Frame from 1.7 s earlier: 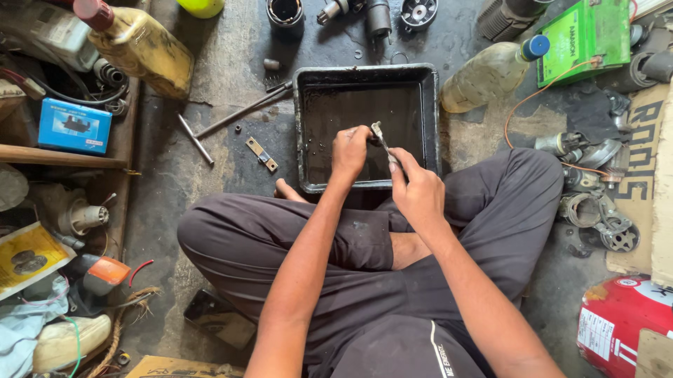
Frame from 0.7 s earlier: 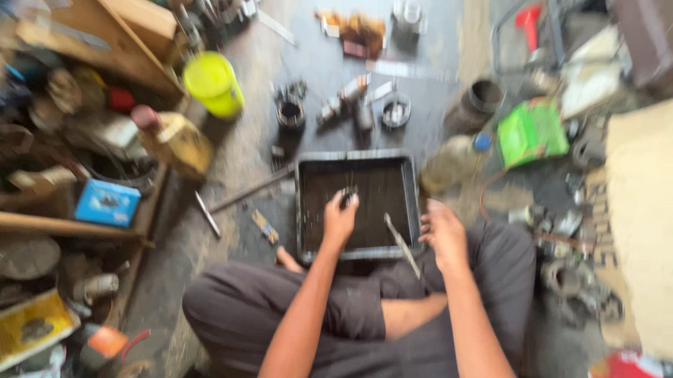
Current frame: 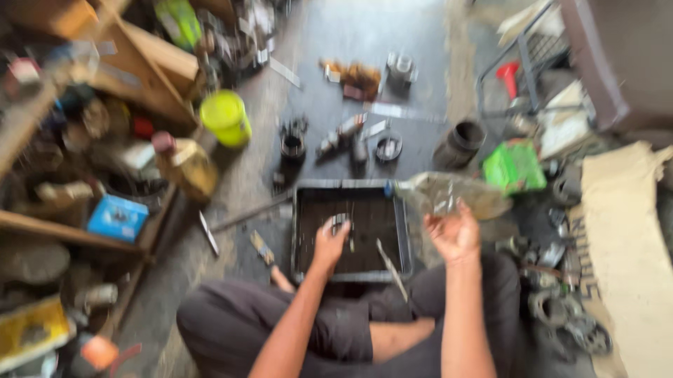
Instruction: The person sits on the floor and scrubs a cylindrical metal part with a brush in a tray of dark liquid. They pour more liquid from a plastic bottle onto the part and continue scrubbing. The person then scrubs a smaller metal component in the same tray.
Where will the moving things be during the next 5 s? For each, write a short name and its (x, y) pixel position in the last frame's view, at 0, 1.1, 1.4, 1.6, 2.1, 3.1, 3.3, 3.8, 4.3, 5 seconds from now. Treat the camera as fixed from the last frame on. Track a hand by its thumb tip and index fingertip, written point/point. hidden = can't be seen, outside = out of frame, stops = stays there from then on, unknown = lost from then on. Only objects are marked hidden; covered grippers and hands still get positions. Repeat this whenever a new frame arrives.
clear plastic bottle with blue cap: (454, 196) (424, 206) (425, 206) (428, 209) (434, 210) (436, 218) (439, 217) (427, 214) stops
small forked lever part: (339, 224) (347, 223) (347, 226) (348, 225) (352, 226) (351, 231) (354, 224) (350, 228) (352, 229) (351, 235)
right hand: (461, 201)/(441, 197) (400, 218)/(414, 200) (403, 217)/(415, 201) (403, 219)/(416, 201) (410, 221)/(422, 205) (413, 229)/(425, 214) (418, 227)/(436, 207) (410, 220)/(428, 199) (407, 222)/(419, 205) (404, 225)/(418, 206)

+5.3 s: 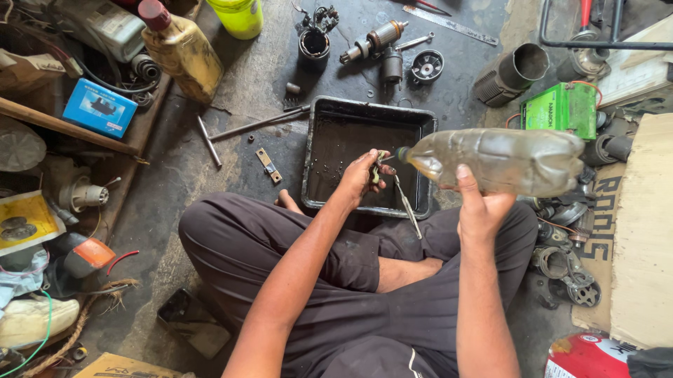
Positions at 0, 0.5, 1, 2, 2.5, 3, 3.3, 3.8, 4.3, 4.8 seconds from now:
clear plastic bottle with blue cap: (497, 161) (495, 169) (491, 173) (510, 174) (507, 169) (501, 173) (495, 171) (476, 163) (484, 158) (484, 154)
small forked lever part: (375, 171) (375, 167) (373, 167) (385, 162) (386, 159) (383, 159) (382, 158) (362, 150) (363, 147) (370, 143)
left hand: (373, 150)/(387, 155) (370, 150)/(383, 153) (366, 148)/(377, 154) (387, 160)/(389, 160) (389, 168)/(391, 154) (378, 166)/(390, 154) (378, 165)/(388, 153) (371, 152)/(369, 154) (359, 139)/(353, 140) (368, 148)/(367, 143)
right hand: (461, 170)/(479, 151) (459, 177)/(478, 158) (455, 181)/(477, 161) (487, 177)/(497, 163) (478, 175)/(497, 159) (472, 180)/(485, 163) (467, 180)/(481, 163) (492, 164)/(464, 158) (484, 163)/(443, 171) (432, 192)/(441, 186)

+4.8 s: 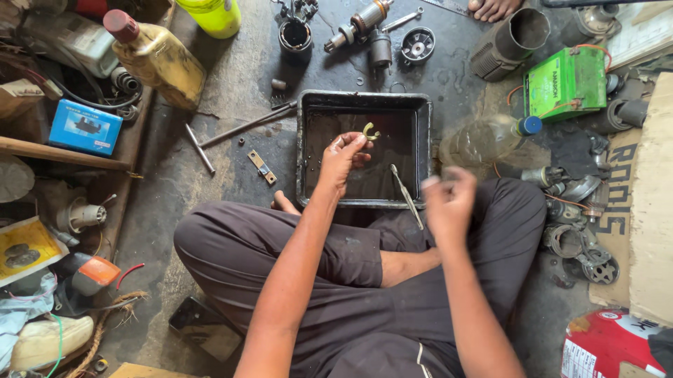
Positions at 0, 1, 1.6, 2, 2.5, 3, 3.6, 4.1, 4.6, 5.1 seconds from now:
toothbrush: (407, 196) (387, 158) (389, 152) (382, 161) (402, 167) (403, 168) (406, 171) (414, 159) (403, 155) (411, 196)
small forked lever part: (365, 134) (361, 129) (365, 128) (359, 132) (373, 142) (378, 141) (379, 149) (379, 144) (378, 144) (359, 137)
left hand: (363, 140)/(361, 135) (366, 135)/(365, 125) (367, 138)/(367, 127) (364, 138)/(366, 127) (369, 146)/(376, 131) (373, 146)/(376, 129) (375, 154)/(380, 138) (379, 149)/(380, 138) (383, 152)/(388, 143) (363, 137)/(366, 134)
right hand: (433, 183)/(443, 175) (395, 169)/(392, 151) (390, 168)/(386, 153) (393, 165)/(389, 152) (408, 180)/(405, 164) (411, 181)/(410, 165) (414, 180)/(413, 164) (418, 171)/(419, 155) (407, 170)/(406, 154) (414, 201)/(414, 192)

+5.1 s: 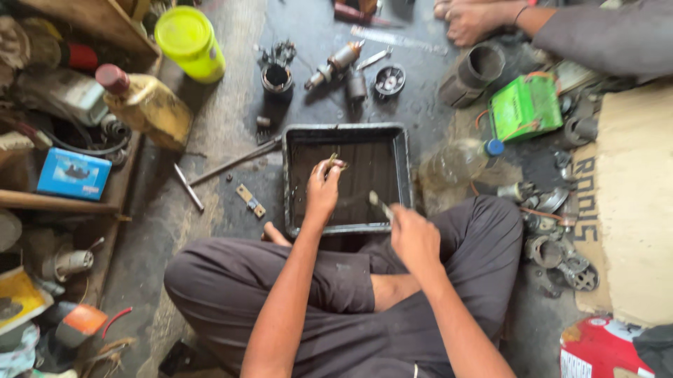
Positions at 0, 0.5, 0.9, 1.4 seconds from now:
clear plastic bottle with blue cap: (456, 164) (450, 158) (455, 153) (425, 171)
small forked lever part: (334, 164) (328, 167) (329, 171) (340, 176)
right hand: (393, 220)/(392, 211) (461, 156)/(414, 150) (450, 158)/(444, 147) (423, 172)/(430, 153)

